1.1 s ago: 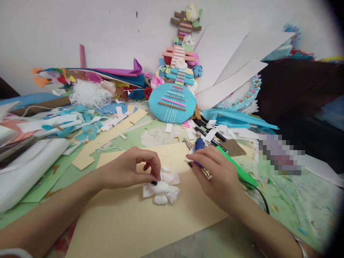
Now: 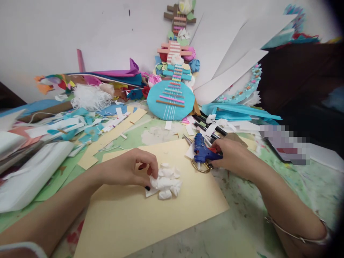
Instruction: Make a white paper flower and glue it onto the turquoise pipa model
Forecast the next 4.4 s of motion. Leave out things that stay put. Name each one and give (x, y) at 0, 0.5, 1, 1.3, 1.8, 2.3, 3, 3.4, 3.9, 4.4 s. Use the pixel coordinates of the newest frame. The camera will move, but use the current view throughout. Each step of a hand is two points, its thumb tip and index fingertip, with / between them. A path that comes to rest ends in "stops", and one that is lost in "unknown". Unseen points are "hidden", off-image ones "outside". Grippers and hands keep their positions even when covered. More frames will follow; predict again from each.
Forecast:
white paper flower: (164, 181) (167, 179) (169, 179) (170, 180) stops
blue hot glue gun: (203, 151) (210, 140) (215, 146) (203, 158) (198, 161) (198, 162) (198, 162) (199, 162) (202, 159) (206, 154)
short white paper strip: (190, 152) (193, 148) (211, 130) (199, 140) stops
left hand: (154, 187)/(153, 181) (157, 180)/(157, 180) (160, 173)/(162, 179) (159, 173)/(163, 178) (160, 173)/(164, 180) stops
right hand: (213, 160)/(215, 153) (216, 147)/(219, 142) (208, 162)/(209, 163) (200, 171)/(201, 170) (197, 175)/(209, 178) (197, 175)/(210, 179) (197, 174)/(207, 179) (197, 176)/(204, 178) (200, 173)/(208, 174) (205, 168)/(206, 170)

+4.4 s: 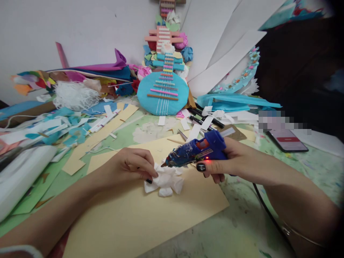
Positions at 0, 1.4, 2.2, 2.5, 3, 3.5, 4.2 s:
blue hot glue gun: (200, 150) (204, 140) (204, 142) (206, 142) stops
short white paper strip: (194, 133) (190, 141) stops
left hand: (153, 173)/(158, 180) (152, 175)/(159, 179) (156, 172)/(166, 176) (156, 171)/(166, 176) (157, 170)/(163, 175) (159, 174)/(164, 177) (159, 171)/(165, 169)
right hand: (199, 166)/(201, 167) (210, 150)/(218, 144) (208, 150)/(217, 144) (209, 151)/(219, 141) (186, 173)/(187, 172) (174, 182)/(166, 178) (174, 179)/(167, 180)

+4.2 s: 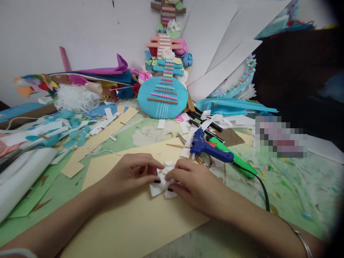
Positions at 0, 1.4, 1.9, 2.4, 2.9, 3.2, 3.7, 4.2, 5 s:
white paper flower: (163, 181) (164, 182) (165, 181) (169, 180) (169, 181) (168, 180) (161, 172) (157, 171) (156, 173)
left hand: (158, 174)/(164, 172) (158, 176)/(164, 179) (159, 176)/(162, 181) (156, 169)/(159, 170) (155, 189)/(160, 166) (157, 194)/(160, 172) (148, 173)/(146, 148) (147, 172)/(155, 154) (157, 177)/(159, 148)
right hand: (172, 183)/(165, 183) (172, 183)/(166, 183) (174, 183)/(171, 179) (191, 157)/(185, 159) (190, 171)/(181, 166) (185, 166)/(176, 156) (174, 174)/(167, 154) (174, 172)/(163, 154) (178, 163)/(166, 158)

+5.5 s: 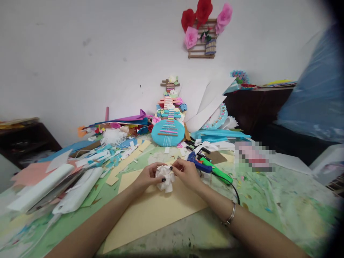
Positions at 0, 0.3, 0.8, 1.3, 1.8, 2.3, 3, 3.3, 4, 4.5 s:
left hand: (166, 178)/(167, 166) (165, 179)/(166, 167) (166, 179)/(166, 173) (166, 181)/(166, 174) (165, 180)/(166, 174) (165, 178)/(166, 172) (165, 178)/(163, 175) (166, 178)/(165, 175) (165, 179)/(167, 171) (163, 180)/(168, 165)
right hand: (173, 167)/(172, 170) (173, 168)/(168, 165) (173, 168)/(167, 168) (171, 170)/(169, 170) (172, 173)/(170, 173) (167, 174)/(159, 174) (169, 170)/(163, 169) (168, 173)/(162, 172) stops

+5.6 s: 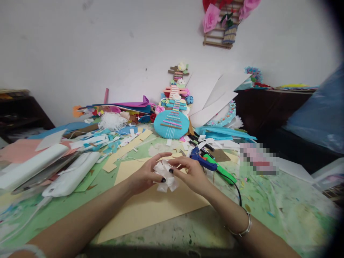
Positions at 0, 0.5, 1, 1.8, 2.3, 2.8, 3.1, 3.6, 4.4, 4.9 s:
white paper flower: (166, 176) (167, 176) (167, 180) (164, 176) (159, 172) (159, 171) (155, 171) (189, 158) stops
blue hot glue gun: (202, 159) (202, 159) (202, 159) (198, 158) (202, 147) (213, 141) (214, 145) (214, 146) (216, 141) (220, 140)
short white paper strip: hidden hidden hidden (189, 155) (190, 148) (196, 143) (196, 144) (200, 141) (201, 134) (180, 134)
thin wooden stick: hidden hidden hidden (179, 159) (181, 163) (194, 180) stops
left hand: (165, 181)/(171, 155) (162, 179)/(174, 161) (168, 178)/(175, 161) (160, 172)/(170, 162) (161, 161)/(165, 154) (161, 160)/(165, 154) (161, 155)/(163, 153) (186, 140)/(186, 141) (203, 142)/(200, 141) (189, 140)/(187, 140)
right hand: (172, 168)/(167, 165) (172, 171)/(167, 167) (172, 173)/(166, 171) (202, 167)/(205, 160) (204, 153)/(207, 152) (209, 146)/(211, 150) (208, 145)/(207, 149) (211, 143)/(208, 147) (210, 142)/(208, 144) (215, 141)/(213, 144)

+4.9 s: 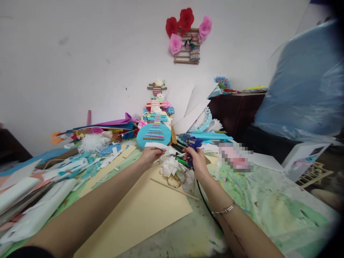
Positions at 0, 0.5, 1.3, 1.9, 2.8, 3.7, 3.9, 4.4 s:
white paper flower: (170, 167) (170, 167) (170, 167) (156, 169) (145, 179) (150, 187) stops
blue hot glue gun: (191, 146) (186, 149) (179, 153) (178, 150) (167, 156) (165, 161) (164, 163) (163, 164)
short white paper strip: (156, 146) (156, 154) (156, 154) hidden hidden hidden hidden hidden
left hand: (166, 151)/(164, 150) (153, 151)/(145, 143) (168, 162)/(163, 168) (156, 168)/(155, 162) (144, 182)/(146, 176) (150, 187)/(152, 179) (150, 186)/(152, 177) (146, 190)/(152, 175)
right hand: (187, 148)/(186, 151) (183, 158)/(183, 155) (179, 164)/(177, 159) (172, 163)/(172, 157) (158, 170)/(160, 165) (156, 175)/(158, 171) (156, 176)/(156, 173) (155, 178)/(156, 173)

